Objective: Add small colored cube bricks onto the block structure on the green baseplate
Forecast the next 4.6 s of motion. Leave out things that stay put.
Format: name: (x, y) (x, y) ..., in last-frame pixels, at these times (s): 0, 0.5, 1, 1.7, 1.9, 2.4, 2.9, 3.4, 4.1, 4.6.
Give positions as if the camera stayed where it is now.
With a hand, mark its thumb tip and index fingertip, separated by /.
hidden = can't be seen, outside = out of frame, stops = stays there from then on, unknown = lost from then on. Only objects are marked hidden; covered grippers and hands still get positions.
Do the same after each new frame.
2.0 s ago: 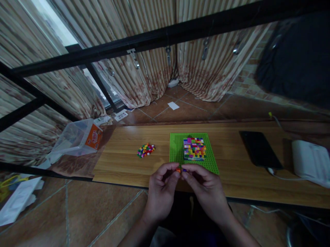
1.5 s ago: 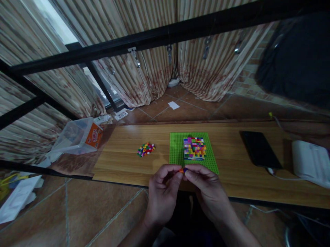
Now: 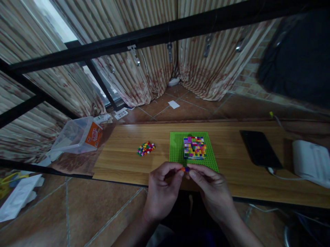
pile of small colored bricks: (146, 149) (146, 149) (146, 149) (146, 149) (146, 149) (146, 149) (146, 149) (151, 149) (163, 161) (159, 159)
small orange brick: (183, 169) (184, 170) (190, 165) hidden hidden hidden hidden hidden hidden hidden
left hand: (184, 172)/(185, 170) (184, 174)/(185, 171) (189, 167)/(194, 168) (192, 147)/(194, 145) (190, 148)/(192, 140) (189, 149)/(191, 140) (168, 154)/(165, 144) (152, 155)/(151, 140) (163, 167)/(165, 150) (162, 167)/(159, 152)
right hand: (189, 172)/(189, 165) (187, 173)/(186, 168) (194, 165)/(190, 169) (209, 155)/(206, 155) (206, 146)/(205, 142) (192, 143)/(196, 137) (192, 145)/(197, 137) (157, 150)/(148, 143) (167, 161)/(160, 158) (166, 159)/(162, 161)

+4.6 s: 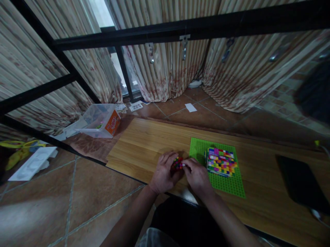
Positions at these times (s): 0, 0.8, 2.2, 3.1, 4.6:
small pale brick: hidden hidden (204, 186) (220, 166) hidden
left hand: (181, 173)/(181, 156) (171, 176)/(173, 175) (200, 191)/(204, 190) (211, 175)/(215, 167) (216, 175)/(216, 160)
right hand: (184, 165)/(180, 166) (190, 180)/(187, 178) (206, 188)/(204, 184) (223, 167)/(218, 165) (216, 156)/(218, 151)

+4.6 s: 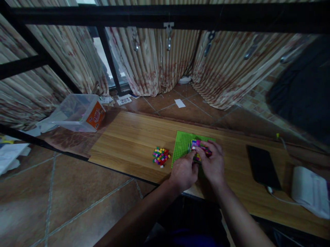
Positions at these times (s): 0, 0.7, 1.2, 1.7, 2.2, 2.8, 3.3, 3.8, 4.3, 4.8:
small white brick: (161, 166) (162, 166) (166, 167) (169, 167) (174, 167) (177, 168) (177, 171) (193, 155) (195, 151) hidden
left hand: (196, 165)/(197, 152) (155, 167)/(160, 164) (156, 164)/(159, 165) (159, 166)/(161, 164) (174, 172)/(173, 171) (178, 174)/(176, 173) (181, 177)/(178, 177) (187, 167)/(188, 159) (194, 165)/(197, 151) (194, 166)/(196, 150)
right hand: (197, 148)/(199, 144) (167, 170)/(163, 170) (163, 167)/(160, 169) (168, 164)/(164, 161) (176, 168)/(175, 165) (179, 170)/(179, 166) (180, 173)/(179, 168) (196, 158)/(193, 156) (198, 151)/(195, 149) (200, 157)/(196, 150)

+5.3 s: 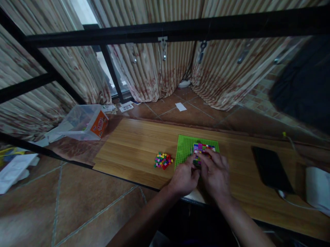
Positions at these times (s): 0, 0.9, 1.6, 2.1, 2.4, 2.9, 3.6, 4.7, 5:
small yellow brick: hidden hidden (180, 175) (184, 173) (183, 173) (183, 175) (185, 176) (195, 156) (196, 155)
small red brick: hidden hidden hidden hidden (176, 171) (180, 174) (182, 174) hidden hidden
left hand: (198, 172)/(198, 153) (163, 169)/(165, 164) (165, 170)/(168, 166) (165, 168)/(167, 169) (176, 173)/(175, 169) (180, 177)/(183, 171) (184, 179)/(184, 174) (194, 167)/(197, 154) (194, 168)/(197, 153)
right hand: (204, 161)/(197, 154) (174, 162)/(170, 164) (179, 172)/(180, 172) (184, 173)/(183, 170) (184, 174)/(181, 170) (185, 177)/(181, 172) (187, 179)/(183, 174) (198, 155)/(194, 153) (200, 156)/(194, 151)

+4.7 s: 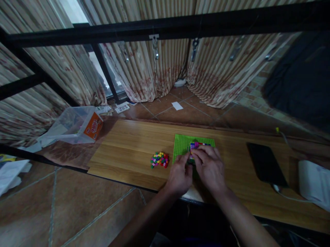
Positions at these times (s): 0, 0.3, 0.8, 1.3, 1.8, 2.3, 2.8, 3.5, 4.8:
small red brick: hidden hidden hidden hidden hidden (164, 165) (178, 174) (217, 162) hidden
left hand: (190, 167)/(193, 153) (191, 167)/(193, 152) (190, 168)/(193, 153) (177, 178)/(180, 166) (156, 174)/(159, 167) (157, 173)/(160, 167) (178, 173)/(178, 177) (209, 170)/(210, 162) (216, 177)/(214, 158)
right hand: (194, 154)/(190, 152) (196, 155)/(191, 150) (196, 159)/(191, 153) (195, 168)/(190, 160) (165, 168)/(168, 164) (168, 167)/(165, 166) (179, 177)/(177, 168) (219, 164)/(217, 162) (213, 158)/(214, 157)

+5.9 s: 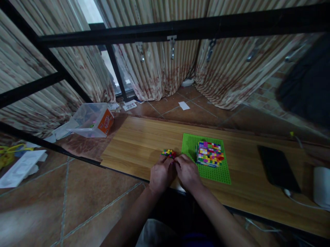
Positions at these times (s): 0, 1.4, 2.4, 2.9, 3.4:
small orange brick: hidden (197, 167) (232, 174) (231, 165) (224, 162)
left hand: (172, 164)/(174, 165) (195, 172)/(195, 166) (221, 160)/(224, 161) (220, 159)/(221, 158) (220, 159)/(220, 158)
right hand: (176, 162)/(173, 165) (198, 169)/(197, 164) (237, 173)/(233, 169) (234, 164)/(232, 160) (226, 166)/(221, 158)

